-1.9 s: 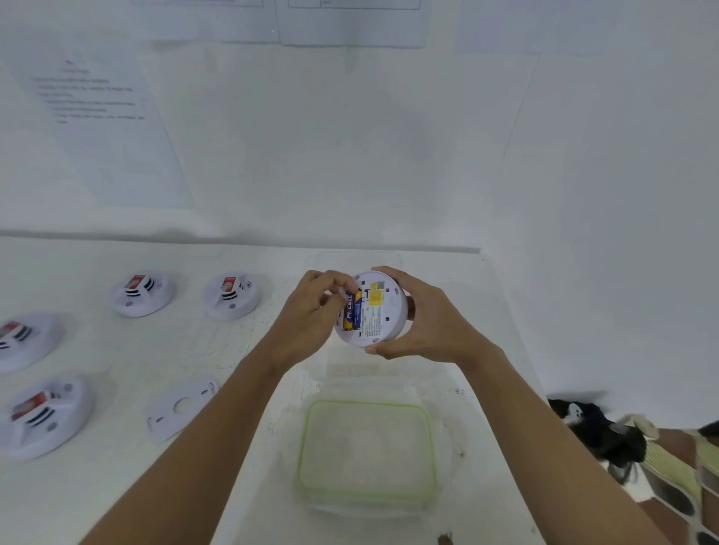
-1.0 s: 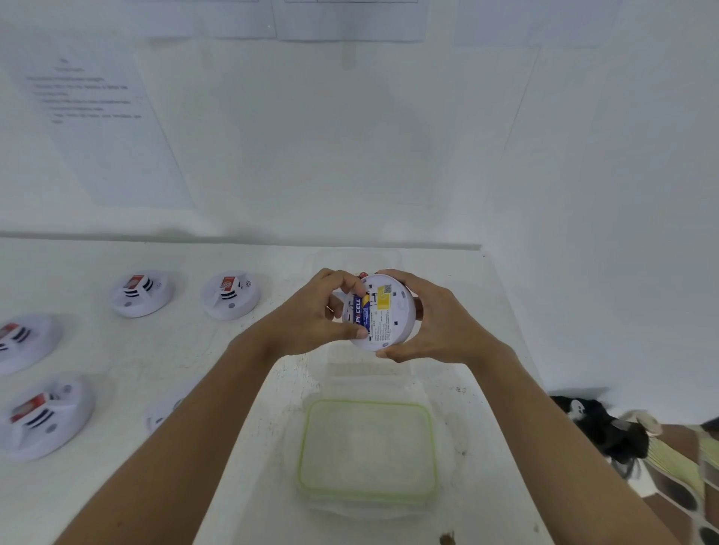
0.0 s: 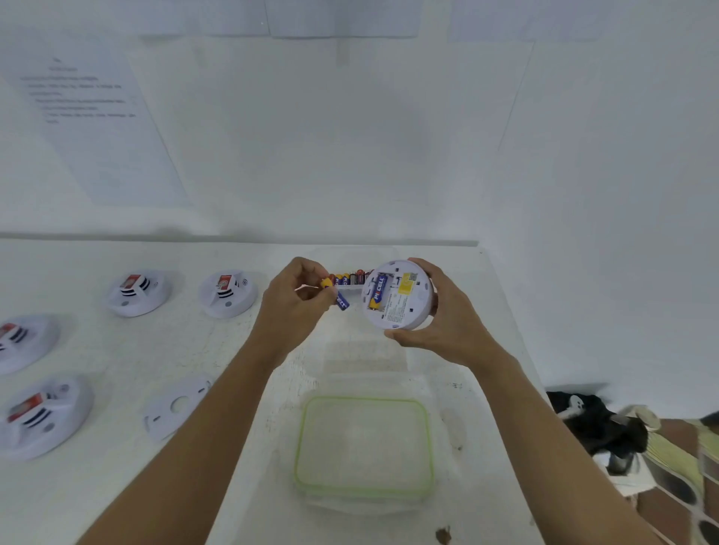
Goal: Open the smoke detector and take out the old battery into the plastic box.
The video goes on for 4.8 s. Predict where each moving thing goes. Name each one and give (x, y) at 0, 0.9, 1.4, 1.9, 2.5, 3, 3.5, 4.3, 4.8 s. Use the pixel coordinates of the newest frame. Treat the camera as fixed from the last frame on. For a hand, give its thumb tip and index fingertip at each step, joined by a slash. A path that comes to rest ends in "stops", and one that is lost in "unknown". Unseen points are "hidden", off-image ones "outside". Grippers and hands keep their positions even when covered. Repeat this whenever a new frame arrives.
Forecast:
white round smoke detector: (398, 296) (404, 311) (391, 311) (389, 312) (396, 310) (398, 313) (416, 301) (415, 298) (415, 288)
blue and yellow battery: (336, 294) (338, 362) (348, 365) stops
blue and yellow battery: (379, 291) (383, 308) (370, 313) (366, 314) (372, 311) (370, 310) (340, 306) (343, 365) (332, 362)
left hand: (330, 290)/(326, 282) (346, 337)/(342, 332) (363, 326)/(372, 303) (359, 331)/(366, 317) (361, 326)/(373, 319) (365, 312)/(373, 304) (335, 284)/(343, 285) (328, 337)/(333, 343) (358, 291)/(355, 292)
right hand: (388, 333)/(403, 263) (397, 349)/(407, 280) (389, 349)/(388, 280) (389, 352)/(383, 281) (392, 349)/(388, 279) (398, 353)/(394, 282) (403, 341)/(425, 274) (403, 339)/(427, 272) (403, 324)/(428, 262)

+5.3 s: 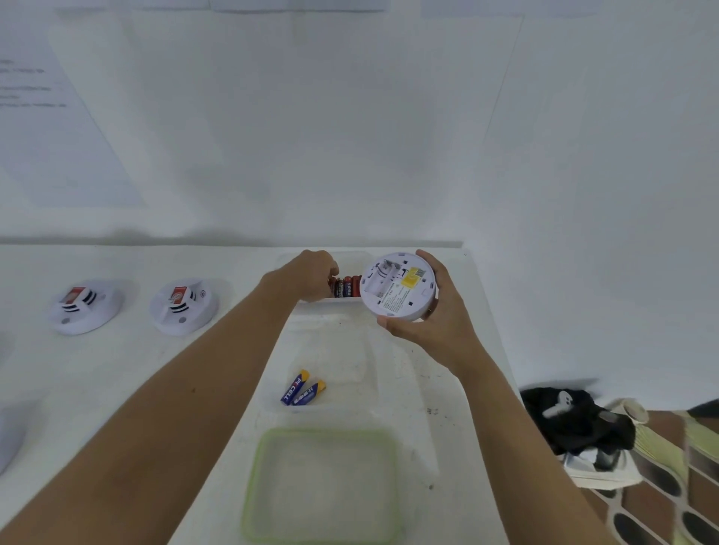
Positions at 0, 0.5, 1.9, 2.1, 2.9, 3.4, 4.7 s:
white round smoke detector: (398, 287) (403, 287) (358, 309) (358, 309) (364, 308) (362, 311) (396, 288)
red and dark blue battery: hidden (333, 288) (342, 305) (343, 306) (346, 303) (347, 307) (386, 282)
left hand: (335, 290)/(331, 279) (325, 295)/(331, 282) (344, 297)/(351, 285) (343, 296)/(351, 288) (349, 307)/(350, 276) (347, 293)/(357, 282) (326, 274)/(330, 265)
right hand: (382, 323)/(413, 259) (389, 323)/(415, 259) (345, 351)/(368, 275) (346, 350)/(367, 276) (350, 351)/(372, 275) (350, 352)/(370, 273) (377, 324)/(408, 254)

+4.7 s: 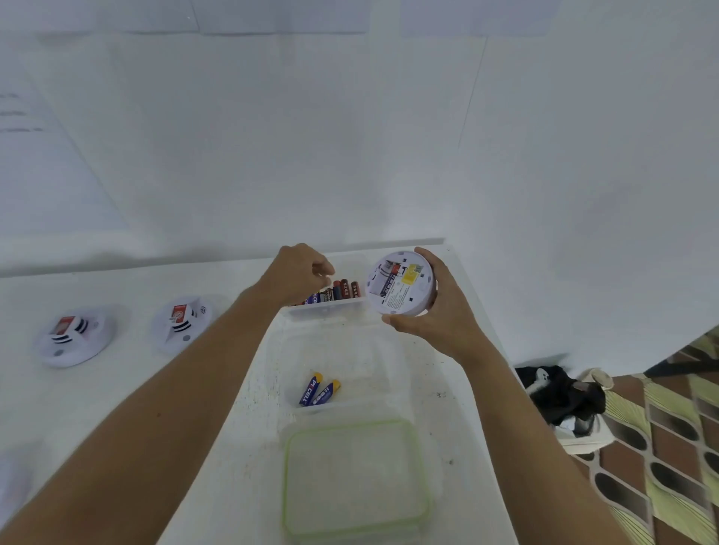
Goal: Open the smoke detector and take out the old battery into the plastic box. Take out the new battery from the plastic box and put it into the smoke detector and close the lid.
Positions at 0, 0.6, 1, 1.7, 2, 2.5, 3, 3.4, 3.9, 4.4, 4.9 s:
white round smoke detector: (400, 284) (406, 283) (403, 287) (392, 294) (383, 296) (375, 305) (377, 312) (333, 351) (216, 411) (178, 442) (141, 459)
white mounting plate lid: hidden hidden hidden hidden hidden hidden (123, 474) (123, 474) (148, 455) (76, 436) (102, 469)
red and dark blue battery: (390, 280) (397, 279) (392, 283) (379, 291) (371, 293) (363, 302) (365, 307) (319, 346) (201, 407) (162, 439) hidden
red and dark blue battery: hidden (339, 288) (353, 259) (369, 286) (360, 289) (355, 299) (356, 304) (308, 346) (188, 408) (148, 440) hidden
left hand: (326, 279)/(329, 270) (341, 298)/(338, 283) (358, 276)/(350, 253) (359, 304)/(357, 294) (353, 308)/(355, 289) (349, 314)/(356, 309) (332, 303)/(347, 305) (253, 365)/(261, 356) (166, 484)/(136, 428) (98, 453)/(74, 418) (114, 500)/(116, 428)
right hand: (386, 319)/(407, 253) (394, 315)/(414, 255) (391, 321)/(411, 260) (378, 332)/(402, 265) (370, 336)/(394, 266) (364, 346)/(384, 272) (370, 357)/(389, 279) (332, 403)/(342, 316) (208, 470)/(231, 365) (167, 499)/(191, 397) (129, 525)/(158, 405)

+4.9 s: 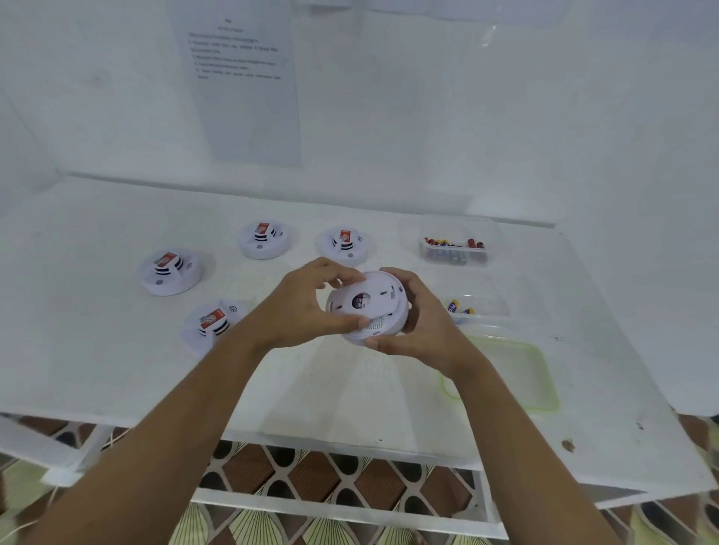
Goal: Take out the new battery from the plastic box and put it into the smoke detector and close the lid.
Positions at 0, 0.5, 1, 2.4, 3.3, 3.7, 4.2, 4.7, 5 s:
white round smoke detector: (371, 307) (374, 300) (382, 300) (375, 289) (370, 273) (370, 267) (371, 264) (375, 265) (379, 270)
white mounting plate lid: (364, 299) (371, 294) (381, 296) hidden hidden hidden hidden hidden hidden
left hand: (366, 322)/(364, 279) (375, 317)/(370, 272) (379, 319)/(382, 273) (360, 273)/(360, 263) (368, 297)/(354, 233) (368, 290)/(353, 227) (371, 289)/(353, 226) (373, 289)/(357, 225) (370, 290)/(359, 237)
right hand: (367, 343)/(379, 277) (370, 343)/(377, 269) (381, 344)/(383, 271) (407, 272)/(386, 264) (399, 277)/(399, 254) (398, 273)/(399, 243) (396, 279)/(403, 245) (396, 283)/(406, 245) (392, 290)/(406, 247)

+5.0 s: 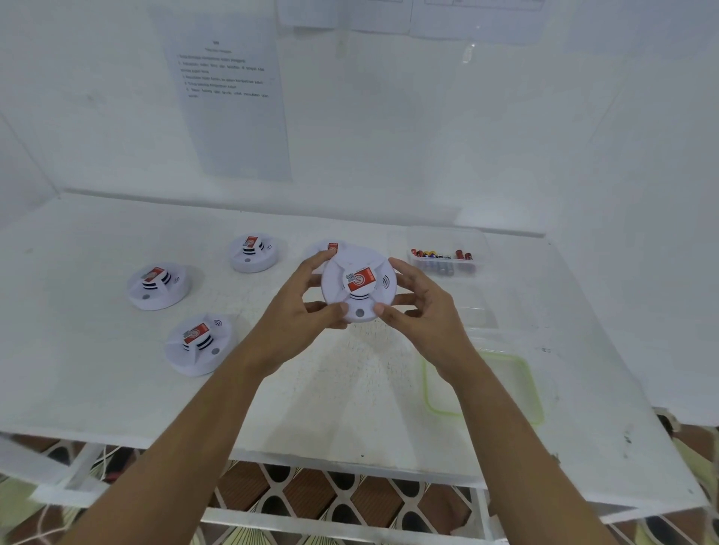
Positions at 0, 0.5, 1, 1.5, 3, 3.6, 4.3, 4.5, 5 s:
white round smoke detector: (358, 283) (355, 288) (352, 291) (344, 290) (342, 315) (339, 321) (343, 335) stops
left hand: (350, 304)/(338, 251) (346, 307)/(334, 261) (343, 310)/(329, 262) (333, 310)/(319, 262) (333, 321)/(328, 297) (332, 327)/(330, 308) (295, 300)/(275, 285) stops
right hand: (371, 304)/(386, 260) (368, 307)/(382, 264) (365, 309)/(377, 267) (355, 310)/(370, 268) (356, 323)/(359, 298) (352, 326)/(355, 306) (332, 274)/(331, 248) (319, 270)/(328, 238) (315, 273)/(325, 246)

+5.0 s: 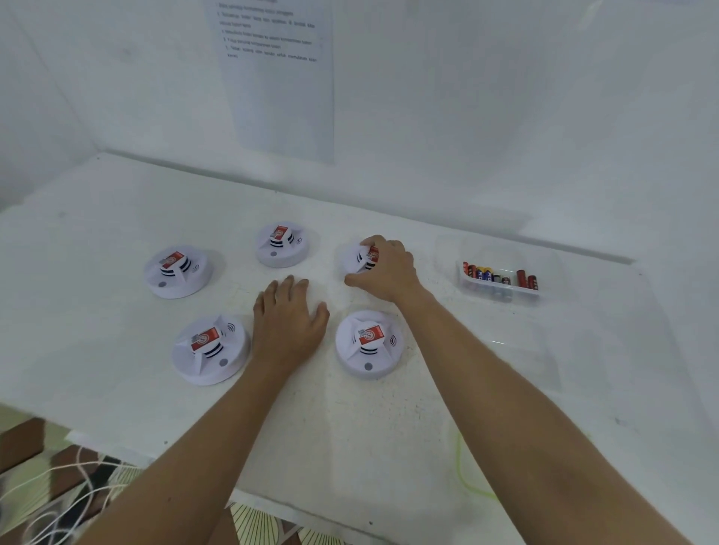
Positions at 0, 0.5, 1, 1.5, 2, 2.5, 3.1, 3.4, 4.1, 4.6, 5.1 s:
white round smoke detector: (366, 261) (367, 271) (346, 296) (340, 312) (343, 322) (349, 324) (349, 326) (347, 324) (350, 323) (348, 335) (331, 358)
left hand: (320, 305)/(301, 285) (325, 267)/(328, 256) (314, 263)/(327, 283) (311, 278)/(331, 285) (339, 304)/(322, 259) (354, 339)/(349, 284) (358, 341)/(352, 281) (356, 337)/(348, 287) (363, 336)/(348, 282) (350, 350)/(349, 288) (330, 368)/(336, 310)
right hand: (346, 279)/(362, 247) (387, 255)/(362, 254) (377, 293)/(369, 274) (337, 358)/(362, 264) (346, 360)/(362, 275) (351, 360)/(365, 276) (353, 361)/(364, 276) (347, 359)/(362, 275) (350, 358)/(366, 272) (347, 370)/(367, 285) (341, 391)/(356, 307)

